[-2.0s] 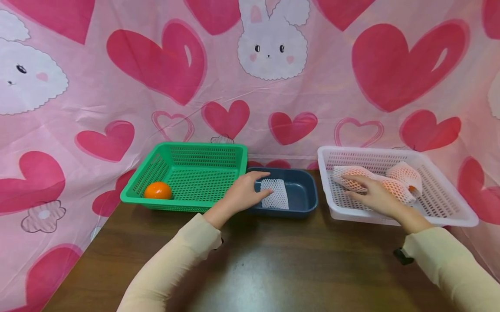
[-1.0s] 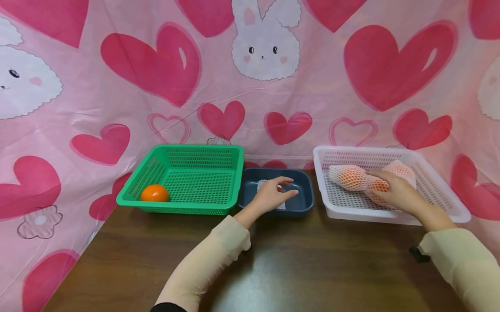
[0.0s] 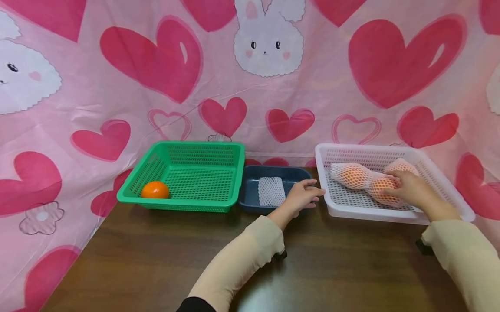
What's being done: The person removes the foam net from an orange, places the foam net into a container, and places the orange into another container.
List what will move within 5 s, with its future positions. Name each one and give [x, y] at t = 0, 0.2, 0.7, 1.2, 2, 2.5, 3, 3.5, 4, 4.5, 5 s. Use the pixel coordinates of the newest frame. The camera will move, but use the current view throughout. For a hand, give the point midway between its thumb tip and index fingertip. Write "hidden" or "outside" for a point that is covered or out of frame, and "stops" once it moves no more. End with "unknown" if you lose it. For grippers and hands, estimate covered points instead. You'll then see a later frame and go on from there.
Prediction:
orange: [384, 189] [384, 189] [382, 188] [381, 189] [384, 190] [383, 187] [382, 184] [381, 180] [359, 178] [335, 183] [316, 195]
white foam net: [384, 189] [384, 189] [382, 188] [379, 188] [382, 190] [381, 187] [379, 184] [377, 179] [356, 176] [332, 181] [312, 193]
left hand: [323, 186] [326, 187] [327, 187] [328, 188] [328, 189] [327, 190] [327, 191] [322, 191] [315, 190] [306, 193] [295, 200]

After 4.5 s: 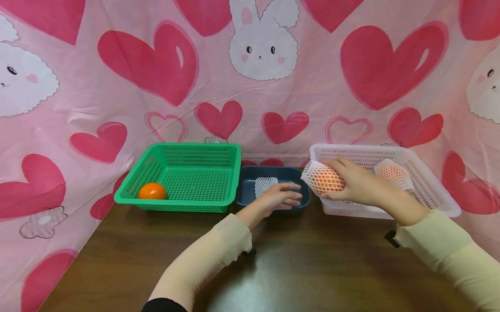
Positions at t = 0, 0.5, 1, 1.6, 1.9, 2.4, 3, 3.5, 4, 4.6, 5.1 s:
orange: [327, 181] [309, 192] [297, 204] [282, 223] [278, 229] [275, 230] [277, 232] [279, 238] [280, 240] stops
white foam net: [323, 179] [306, 191] [296, 204] [279, 222] [275, 227] [272, 229] [275, 231] [279, 234] [279, 237] stops
left hand: [301, 192] [291, 200] [278, 215] [266, 228] [264, 232] [265, 232] [266, 229] [269, 230] stops
right hand: [323, 181] [304, 191] [292, 203] [275, 223] [271, 229] [267, 230] [270, 225] [275, 223] [278, 225] stops

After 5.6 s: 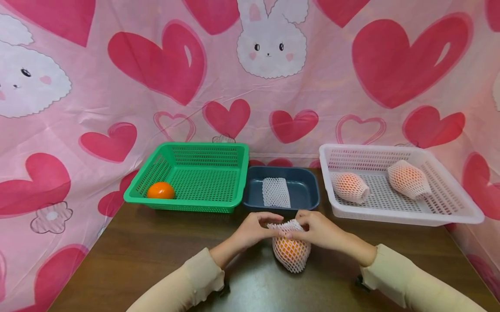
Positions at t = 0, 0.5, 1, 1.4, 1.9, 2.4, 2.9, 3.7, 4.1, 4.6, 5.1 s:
orange: [291, 249] [292, 249] [284, 247] [283, 246] [281, 247] [279, 246] [278, 250] [275, 247] stops
white foam net: [291, 245] [291, 246] [284, 243] [284, 243] [281, 244] [281, 240] [279, 244] [279, 236] [277, 235] [276, 231] [275, 227]
left hand: [284, 229] [285, 238] [280, 233] [282, 233] [278, 236] [279, 231] [278, 240] [279, 230] [274, 238] [270, 232] [274, 235]
right hand: [289, 239] [288, 238] [283, 234] [287, 238] [287, 238] [287, 241] [290, 250] [283, 235] [284, 242] stops

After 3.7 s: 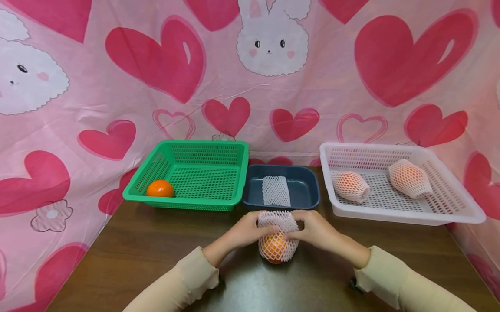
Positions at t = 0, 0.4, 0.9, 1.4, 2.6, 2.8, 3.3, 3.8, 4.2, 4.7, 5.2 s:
white foam net: [278, 235] [277, 233] [276, 230] [275, 226] [268, 217] [270, 210] [279, 183] [273, 179] [266, 184] stops
left hand: [278, 229] [274, 237] [270, 231] [273, 234] stops
right hand: [283, 234] [283, 241] [283, 244] [281, 241] [275, 226] [277, 216] [286, 190] [282, 180] [275, 183] [275, 191] [277, 190]

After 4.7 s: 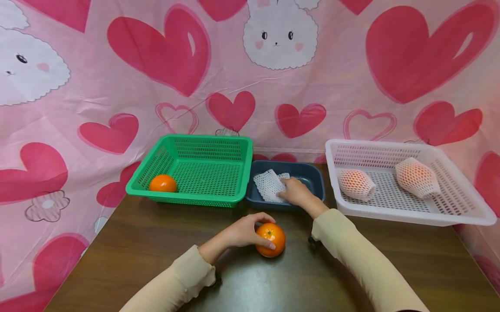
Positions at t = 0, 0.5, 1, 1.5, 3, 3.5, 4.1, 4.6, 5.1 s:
orange: [270, 240] [271, 240] [267, 234] [257, 227] [206, 180] [197, 174] [195, 184] [192, 185] [190, 185]
left hand: [275, 236] [276, 235] [272, 227] [260, 219] [206, 170] [195, 166] [195, 181] [193, 178] [190, 177]
right hand: [279, 188] [281, 186] [279, 180] [271, 175] [242, 186] stops

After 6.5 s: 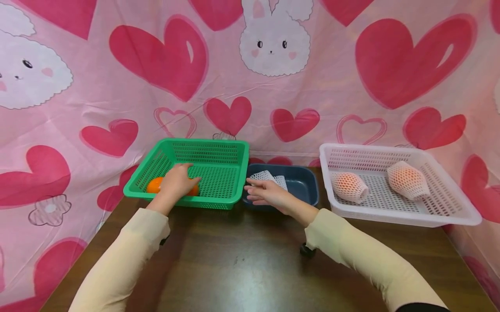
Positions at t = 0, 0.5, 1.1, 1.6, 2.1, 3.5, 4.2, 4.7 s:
left hand: [195, 171] [213, 172] [238, 175] [256, 179] [275, 183] [319, 187] [328, 190] [331, 190]
right hand: [247, 186] [264, 186] [303, 182] [331, 180] [363, 180] [403, 169] [413, 177] [413, 179]

